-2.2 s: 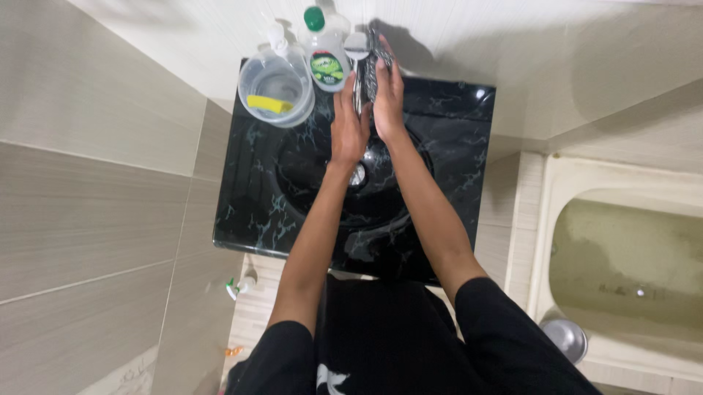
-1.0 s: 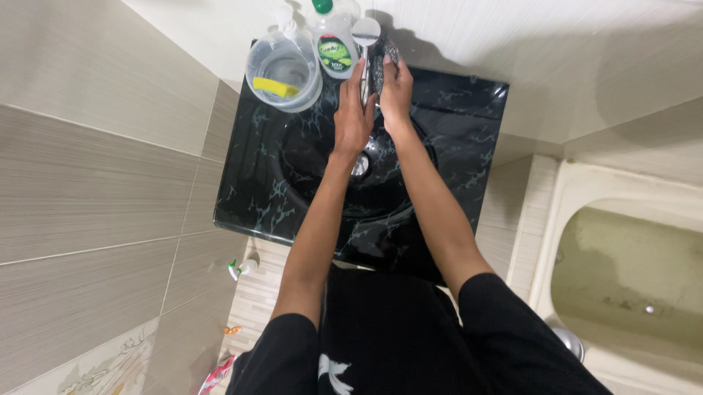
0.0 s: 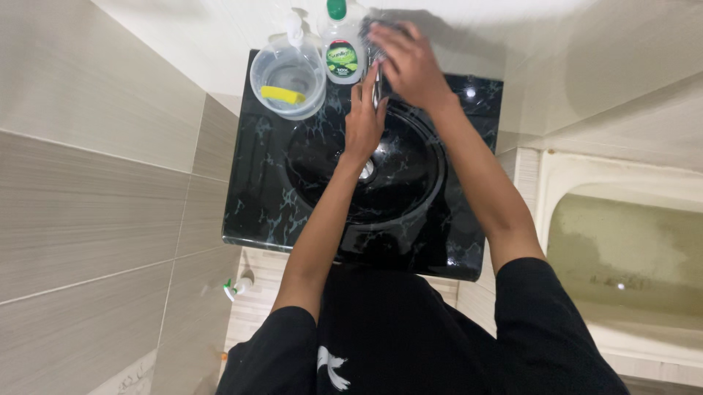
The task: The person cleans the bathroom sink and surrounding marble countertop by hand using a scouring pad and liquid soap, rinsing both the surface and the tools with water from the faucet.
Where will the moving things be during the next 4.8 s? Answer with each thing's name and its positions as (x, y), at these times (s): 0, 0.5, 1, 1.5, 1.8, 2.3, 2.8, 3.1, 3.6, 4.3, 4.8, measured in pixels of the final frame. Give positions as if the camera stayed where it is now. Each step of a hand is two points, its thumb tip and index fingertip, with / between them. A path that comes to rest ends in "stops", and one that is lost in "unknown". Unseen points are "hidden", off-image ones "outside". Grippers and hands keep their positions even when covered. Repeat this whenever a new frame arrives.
steel wool scouring pad: (379, 33) (390, 69) (395, 71) (394, 70) (390, 81) (386, 93) (388, 143) (410, 160) (430, 188) (403, 237) (404, 221)
left hand: (385, 102)/(373, 64) (379, 103)/(368, 74) (377, 103)/(376, 73) (375, 105)/(373, 73) (371, 104)/(373, 72) (382, 110)/(363, 85) (383, 146)/(367, 130) (379, 189)/(369, 175) (389, 230)/(377, 214) (377, 224)/(370, 211) (332, 224)/(329, 211)
right hand: (384, 59)/(371, 35) (394, 65)/(384, 57) (396, 66)/(388, 59) (398, 70)/(393, 57) (391, 91)/(389, 78) (402, 59)/(372, 81) (404, 116)/(382, 130) (418, 156)/(412, 151) (433, 208)/(425, 186) (409, 249)/(400, 232) (405, 240)/(402, 221)

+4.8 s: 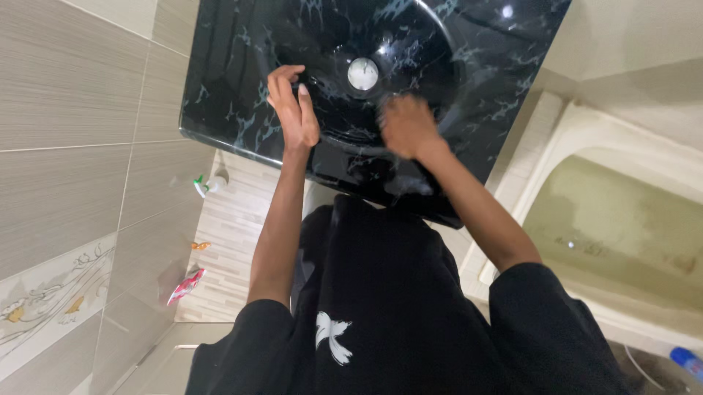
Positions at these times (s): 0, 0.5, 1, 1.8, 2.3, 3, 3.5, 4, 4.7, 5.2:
steel wool scouring pad: (390, 109) (362, 110) (315, 111) (275, 77) (304, 56) (262, 31) (285, 15) (318, 35) (283, 49) (276, 46)
left hand: (302, 84)/(302, 67) (303, 87)/(299, 65) (275, 88)/(273, 66) (254, 61)/(257, 45) (251, 65)/(260, 50) (243, 65)/(244, 41) (243, 68)/(247, 46) (248, 67)/(258, 53) (251, 63)/(261, 52) (249, 64)/(255, 47)
right hand: (386, 131)/(387, 110) (353, 121)/(354, 102) (323, 126)/(318, 103) (288, 108)/(286, 73) (308, 77)/(305, 43) (279, 70)/(262, 33) (288, 50)/(283, 6) (309, 66)/(321, 28) (286, 85)/(286, 50) (277, 89)/(280, 44)

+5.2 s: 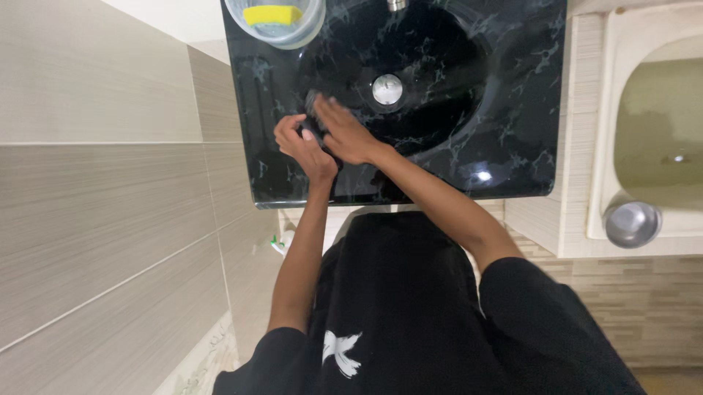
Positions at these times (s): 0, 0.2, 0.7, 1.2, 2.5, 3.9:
steel wool scouring pad: (316, 104) (347, 134) (443, 87) (449, 99) (407, 20) (374, 8)
left hand: (306, 130)/(303, 115) (306, 130)/(306, 115) (315, 133)/(317, 120) (333, 125)/(333, 115) (363, 108)/(348, 96) (359, 99)/(345, 93)
right hand: (329, 139)/(318, 101) (364, 157)/(344, 133) (442, 121)/(429, 102) (461, 112)/(441, 97) (432, 31)/(407, 34) (399, 30)/(372, 24)

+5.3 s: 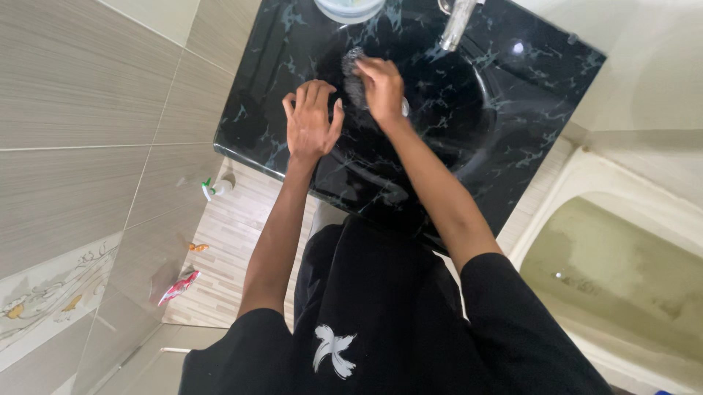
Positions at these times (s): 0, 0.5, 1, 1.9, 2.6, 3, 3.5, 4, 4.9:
steel wool scouring pad: (355, 75) (361, 143) (395, 113) (405, 132) (424, 123) (413, 138) (349, 101) (293, 69) outside
clear plastic container with yellow sponge: (349, 9) (349, 9) (349, 9) (349, 9) (349, 9) (349, 9) (349, 9) (349, 9) outside
left hand: (340, 103)/(333, 89) (341, 102)/(334, 84) (343, 104)/(336, 89) (344, 104)/(338, 89) (349, 108)/(339, 92) (391, 149)/(377, 104) (351, 122)/(352, 79) (302, 67)/(288, 55) outside
right hand: (365, 80)/(354, 69) (363, 158)/(355, 139) (396, 124)/(390, 104) (413, 145)/(403, 126) (423, 115)/(418, 104) (426, 122)/(412, 116) (418, 142)/(395, 138) (397, 88)/(387, 82) (383, 3)/outside

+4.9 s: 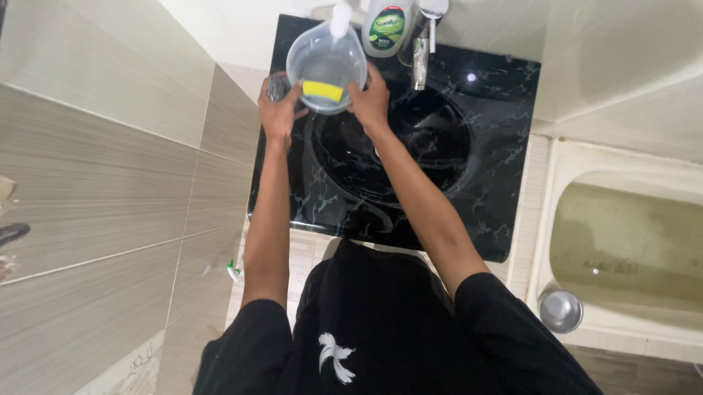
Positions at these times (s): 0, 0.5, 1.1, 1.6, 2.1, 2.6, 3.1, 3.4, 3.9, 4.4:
steel wool scouring pad: (278, 88) (334, 162) (465, 128) (499, 103) (377, 92) (372, 29) (371, 101) (412, 148) (468, 122) (476, 110)
clear plastic container with yellow sponge: (326, 69) (389, 145) (514, 118) (530, 88) (526, 92) stops
dish soap bottle with green cap: (388, 25) (388, 25) (388, 25) (388, 25) (388, 25) (386, 0) (387, 71) (434, 126) (489, 91) (490, 52)
left hand: (301, 83)/(288, 76) (359, 158)/(347, 149) (490, 135)/(473, 115) (517, 108)/(509, 89) (400, 90)/(387, 83) (397, 36)/outside (392, 101)/(377, 68) (430, 147)/(421, 117) (480, 131)/(469, 89) (491, 114)/(482, 86)
right hand: (351, 84)/(361, 61) (405, 161)/(414, 137) (533, 140)/(542, 123) (567, 109)/(577, 99) (463, 104)/(482, 81) (387, 14)/outside (384, 87)/(417, 46) (431, 138)/(469, 106) (482, 100)/(529, 70) (490, 54)/(531, 22)

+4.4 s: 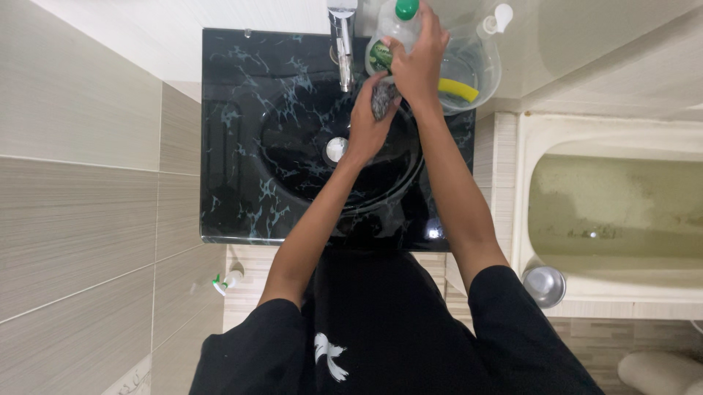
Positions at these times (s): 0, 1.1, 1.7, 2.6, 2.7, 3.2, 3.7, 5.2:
steel wool scouring pad: (383, 99) (221, 122) (223, 121) (192, 101) (205, 104) (181, 99) (228, 94) (171, 64)
dish soap bottle with green cap: (393, 39) (374, 35) stops
left hand: (398, 101)/(384, 75) (240, 121)/(223, 102) (247, 129)/(240, 106) (212, 104)/(184, 89) (225, 107)/(197, 87) (202, 100)/(175, 79) (229, 93)/(210, 86) (190, 65)/(168, 48)
right hand: (390, 41)/(418, 5) (288, 141)/(289, 115) (314, 91)/(306, 94) (236, 173)/(268, 115) (227, 177)/(259, 117) (241, 138)/(273, 75) (246, 133)/(268, 74) (257, 128)/(272, 77)

